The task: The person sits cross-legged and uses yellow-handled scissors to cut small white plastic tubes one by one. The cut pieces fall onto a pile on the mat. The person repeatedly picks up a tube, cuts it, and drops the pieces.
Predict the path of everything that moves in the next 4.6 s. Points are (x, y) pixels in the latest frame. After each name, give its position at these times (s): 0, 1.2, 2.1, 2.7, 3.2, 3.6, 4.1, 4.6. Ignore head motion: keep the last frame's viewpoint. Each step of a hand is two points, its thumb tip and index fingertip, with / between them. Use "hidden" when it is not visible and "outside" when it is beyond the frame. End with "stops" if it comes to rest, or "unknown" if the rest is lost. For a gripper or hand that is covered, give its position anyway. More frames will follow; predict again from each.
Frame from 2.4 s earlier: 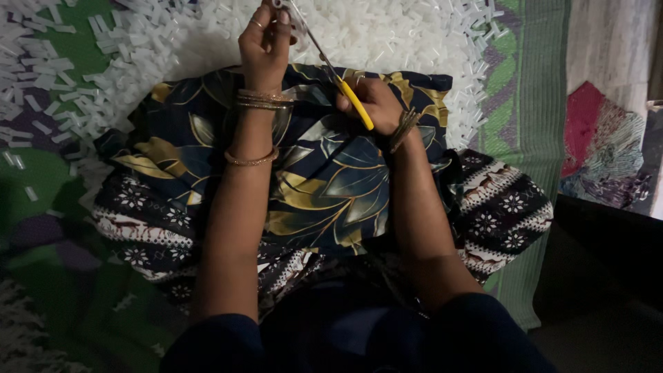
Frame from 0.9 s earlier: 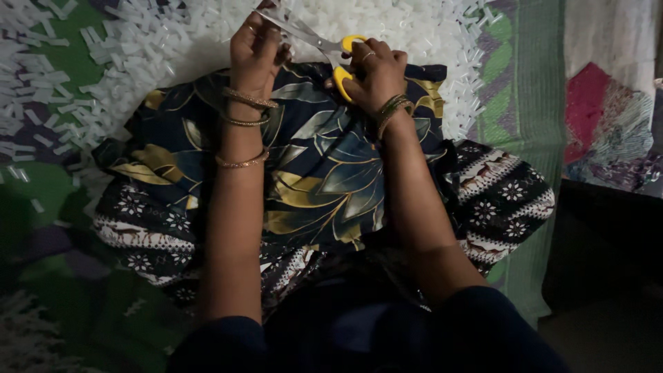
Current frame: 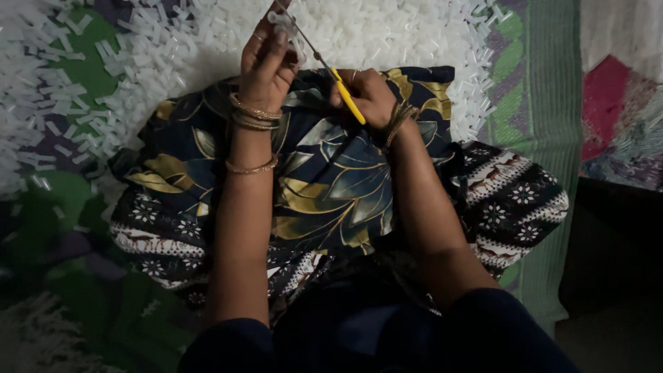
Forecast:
yellow-handled scissors: (326, 67) (332, 62) (363, 37) (321, 69) stops
cluster of small white plastic tubes: (281, 22) (288, 24) (325, 56) (233, 19) (237, 18) (254, 16) (278, 29) (276, 29)
left hand: (282, 39)/(281, 17) (291, 38)/(291, 13) (329, 62)/(321, 35) (245, 33)/(227, 18) (242, 38)/(231, 19) (259, 36)/(248, 11) (287, 41)/(278, 35) (277, 42)/(277, 33)
right hand: (333, 100)/(335, 98) (341, 88)/(338, 87) (334, 75)/(342, 69) (333, 102)/(343, 87) (338, 103)/(344, 78) (338, 102)/(343, 72) (331, 95)/(342, 80) (332, 93)/(340, 81)

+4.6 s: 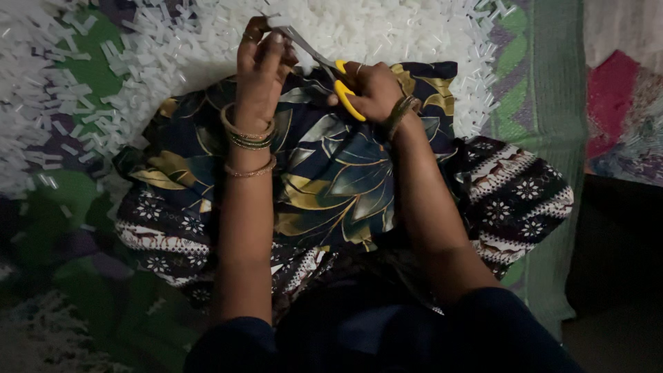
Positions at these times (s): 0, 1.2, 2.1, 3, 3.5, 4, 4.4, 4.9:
yellow-handled scissors: (325, 64) (324, 47) (343, 41) (336, 37) (337, 34) (362, 21) (368, 23) (322, 59)
cluster of small white plastic tubes: (278, 24) (299, 24) hidden hidden hidden hidden hidden hidden
cluster of small white plastic tubes: hidden hidden hidden hidden outside (320, 56) (321, 40) (248, 19)
left hand: (279, 38)/(279, 29) (298, 42)/(297, 32) (218, 40)/(229, 27) outside outside (329, 69)/(308, 15) (330, 55)/(313, 17) (256, 29)/(246, 18)
right hand: (336, 88)/(345, 75) (336, 82)/(345, 61) (343, 70)/(351, 64) (338, 69)/(351, 66) (336, 64)/(347, 54) (340, 55)/(344, 55) (339, 56)/(345, 52) (331, 91)/(346, 74)

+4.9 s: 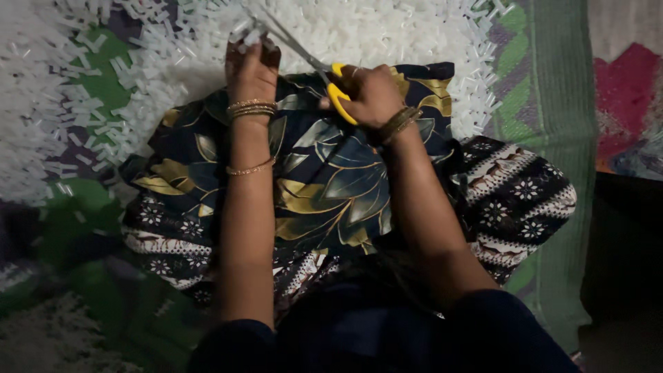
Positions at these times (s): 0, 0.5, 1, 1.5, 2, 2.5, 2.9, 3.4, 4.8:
yellow-handled scissors: (318, 66) (318, 68) (318, 64) (315, 64) (315, 60) (318, 62) (318, 59) (318, 59) (373, 43)
cluster of small white plastic tubes: (249, 32) (255, 31) (275, 34) (269, 34) (274, 37) (269, 39) (279, 40) (268, 32) (333, 49)
left hand: (256, 42)/(246, 31) (263, 40)/(254, 35) (283, 43)/(276, 39) (275, 44)/(268, 37) (282, 42)/(274, 35) (276, 46)/(279, 47) (288, 45)/(288, 42) (270, 44)/(278, 38) (325, 66)/(322, 33)
right hand: (327, 97)/(343, 81) (332, 93)/(345, 79) (319, 101)/(343, 82) (325, 98)/(341, 75) (334, 94)/(337, 72) (320, 99)/(337, 76) (322, 98)/(340, 74) (322, 96)/(338, 73) (348, 56)/(353, 47)

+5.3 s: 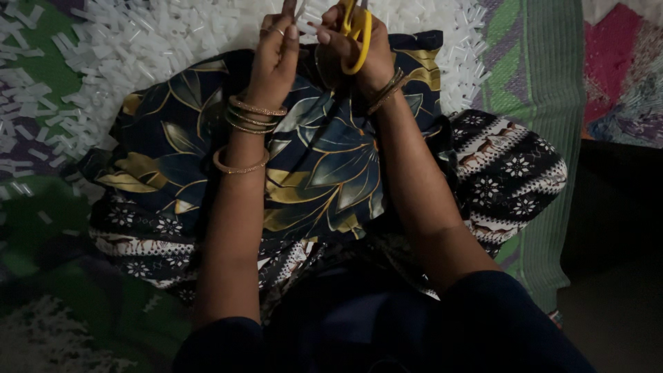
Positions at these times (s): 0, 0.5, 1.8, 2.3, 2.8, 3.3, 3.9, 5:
yellow-handled scissors: (353, 10) (356, 4) (297, 38) stops
cluster of small white plastic tubes: (309, 20) (308, 27) outside (260, 7) (259, 10) (257, 16) (253, 14) (244, 4)
left hand: (296, 33)/(300, 7) (296, 30)/(295, 21) (241, 5)/outside (248, 6)/(246, 4) (247, 6)/(249, 7) (246, 6)/(248, 14) (237, 8)/(242, 9) (231, 14)/(233, 8)
right hand: (323, 34)/(327, 19) (327, 27)/(329, 19) (298, 78)/(320, 65) (297, 77)/(323, 66) (299, 78)/(322, 66) (298, 79)/(323, 63) (315, 64)/(327, 57) (304, 85)/(317, 60)

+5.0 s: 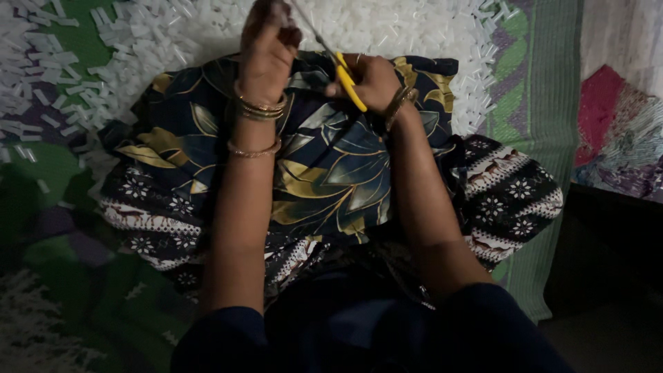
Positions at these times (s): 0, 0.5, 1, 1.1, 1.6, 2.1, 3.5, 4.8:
yellow-handled scissors: (329, 50) (337, 31) (350, 21) (347, 21) (349, 15) (375, 3) (328, 50) (330, 48)
cluster of small white plastic tubes: hidden hidden hidden hidden outside (336, 30) outside outside
left hand: (273, 19)/(275, 14) (15, 34)/(15, 27) unknown
right hand: (326, 92)/(339, 73) (330, 62)/(352, 67) (342, 53)/(354, 59) (342, 53)/(355, 56) (337, 48)/(350, 50) (351, 40)/(353, 31) (340, 81)/(343, 87) (338, 79)/(345, 85)

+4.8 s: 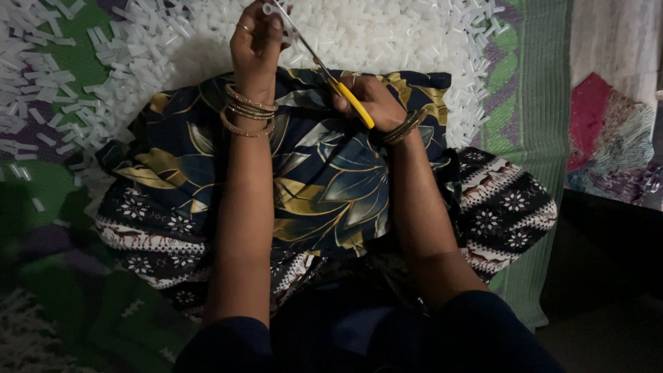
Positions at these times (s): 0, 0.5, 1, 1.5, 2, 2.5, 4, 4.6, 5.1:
yellow-handled scissors: (324, 70) (323, 69) (324, 65) (325, 63) (327, 63) (326, 62) (333, 50) (326, 70) (326, 63)
cluster of small white plastic tubes: (275, 10) (270, 10) (277, 14) (277, 14) (292, 23) (286, 23) (293, 29) (260, 15) (284, 22)
left hand: (277, 23)/(275, 6) (274, 21)/(274, 8) (279, 25)/(278, 9) (280, 24)/(279, 9) (291, 34)/(292, 18) (288, 33)/(288, 15) (290, 37)/(288, 24) (256, 27)/(252, 15) (277, 30)/(277, 28)
right hand: (332, 102)/(340, 105) (332, 105)/(340, 100) (328, 103)/(333, 93) (333, 96)/(335, 89) (328, 99)/(339, 91) (330, 97)/(338, 88) (329, 89)/(335, 77) (337, 100)/(352, 82) (335, 98)/(348, 78)

